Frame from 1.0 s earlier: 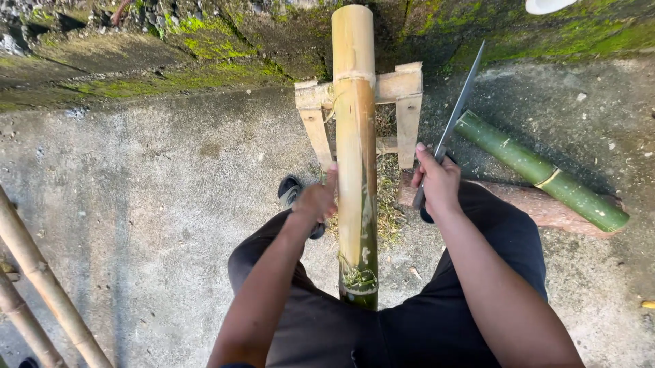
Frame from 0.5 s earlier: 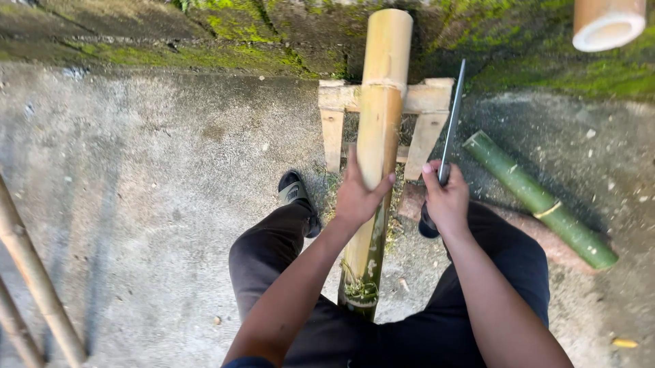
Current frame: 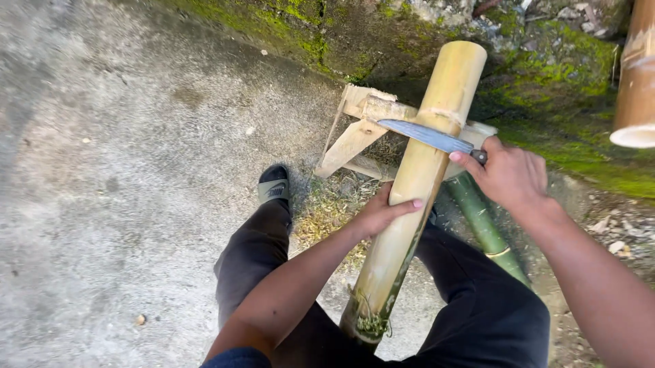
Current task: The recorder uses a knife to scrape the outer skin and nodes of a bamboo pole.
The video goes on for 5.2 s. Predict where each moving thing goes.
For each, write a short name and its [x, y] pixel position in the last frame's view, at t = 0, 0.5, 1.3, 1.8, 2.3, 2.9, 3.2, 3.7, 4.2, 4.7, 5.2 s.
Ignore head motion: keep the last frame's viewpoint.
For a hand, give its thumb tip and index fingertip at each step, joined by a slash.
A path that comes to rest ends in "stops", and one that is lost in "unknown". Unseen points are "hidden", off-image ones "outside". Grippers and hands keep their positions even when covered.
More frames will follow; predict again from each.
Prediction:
long steel knife: [442, 141] [438, 139] [438, 128] [445, 121] [432, 151] [459, 102] [461, 96] [440, 132] [455, 99] [447, 93] [433, 135]
right hand: [452, 157]/[485, 157] [448, 153]/[489, 153] [451, 150]/[494, 146] [453, 146]/[496, 140] [453, 160]/[494, 155] [473, 124]/[519, 126] [472, 122]/[518, 124] [453, 148]/[498, 147] [467, 125]/[522, 130] [462, 118]/[511, 121] [456, 141]/[503, 137]

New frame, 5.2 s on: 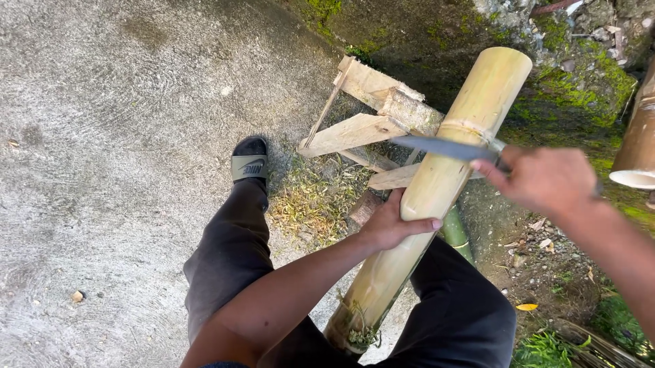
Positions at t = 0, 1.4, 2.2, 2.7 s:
long steel knife: [455, 150] [474, 143] [471, 156] [458, 164]
right hand: [484, 163]/[519, 168] [497, 165]/[528, 178] [495, 169]/[525, 182] [485, 175]/[515, 184]

